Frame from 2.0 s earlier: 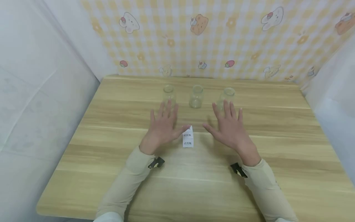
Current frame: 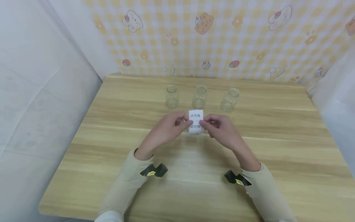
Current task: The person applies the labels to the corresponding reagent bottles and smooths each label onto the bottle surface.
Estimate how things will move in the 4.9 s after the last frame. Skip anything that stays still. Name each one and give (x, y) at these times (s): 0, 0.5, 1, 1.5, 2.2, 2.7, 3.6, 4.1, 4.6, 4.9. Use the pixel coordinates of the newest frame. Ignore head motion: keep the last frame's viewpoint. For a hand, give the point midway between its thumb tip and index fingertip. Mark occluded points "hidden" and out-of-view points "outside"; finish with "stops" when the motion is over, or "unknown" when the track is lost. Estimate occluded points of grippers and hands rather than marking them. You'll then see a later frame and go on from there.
white label backing strip: (196, 123) (195, 121) (195, 123) (196, 126) (196, 127) (196, 127) (192, 130) (189, 129) (185, 130) (182, 132)
white printed sticker label: (196, 115) (195, 114) (196, 117) (196, 118) (198, 120) (198, 120) (194, 124) (187, 121) (182, 117) (176, 115)
white printed sticker label: (195, 126) (195, 126) (195, 129) (195, 131) (195, 131) (195, 131) (189, 137) (188, 132) (184, 134) (182, 136)
left hand: (189, 125) (191, 123) (193, 123) (196, 126) (196, 127) (197, 127) (191, 124) (186, 120) (175, 115) (169, 113)
right hand: (198, 124) (200, 124) (199, 127) (198, 129) (198, 131) (198, 130) (196, 131) (194, 131) (192, 134) (188, 137)

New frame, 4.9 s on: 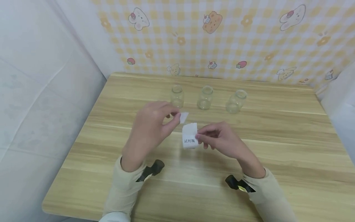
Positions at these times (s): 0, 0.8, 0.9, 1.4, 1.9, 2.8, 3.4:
white label backing strip: (190, 136) (183, 150) stops
white printed sticker label: (184, 117) (186, 121) (187, 121) (198, 125) (199, 119) stops
white printed sticker label: (190, 141) (182, 149) stops
left hand: (176, 115) (178, 118) (179, 119) (193, 122) (200, 126) (190, 120) (191, 120)
right hand: (195, 139) (190, 151) (191, 147) (198, 124) (203, 120) stops

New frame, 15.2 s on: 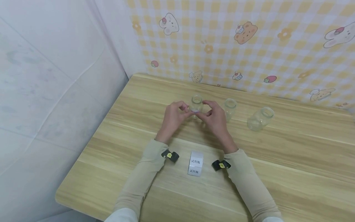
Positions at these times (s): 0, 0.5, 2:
left hand: (189, 113) (188, 113) (187, 128)
right hand: (198, 107) (198, 107) (207, 123)

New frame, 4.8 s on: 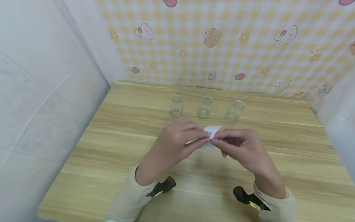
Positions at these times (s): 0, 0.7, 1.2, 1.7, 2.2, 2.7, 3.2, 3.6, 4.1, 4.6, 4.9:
white label backing strip: (210, 136) (204, 140) (199, 136) (193, 142) (182, 168) stops
white printed sticker label: (210, 133) (205, 134) (194, 127) (188, 122) (189, 123) (202, 126) (204, 123) (207, 122) stops
left hand: (206, 141) (204, 135) (196, 128) (185, 119) (186, 121) (198, 126) (204, 131) (198, 121) (200, 124) stops
right hand: (211, 143) (210, 141) (205, 141) (198, 147) (189, 170) (204, 128) (208, 128) (213, 128) (214, 128) (215, 124) (213, 124)

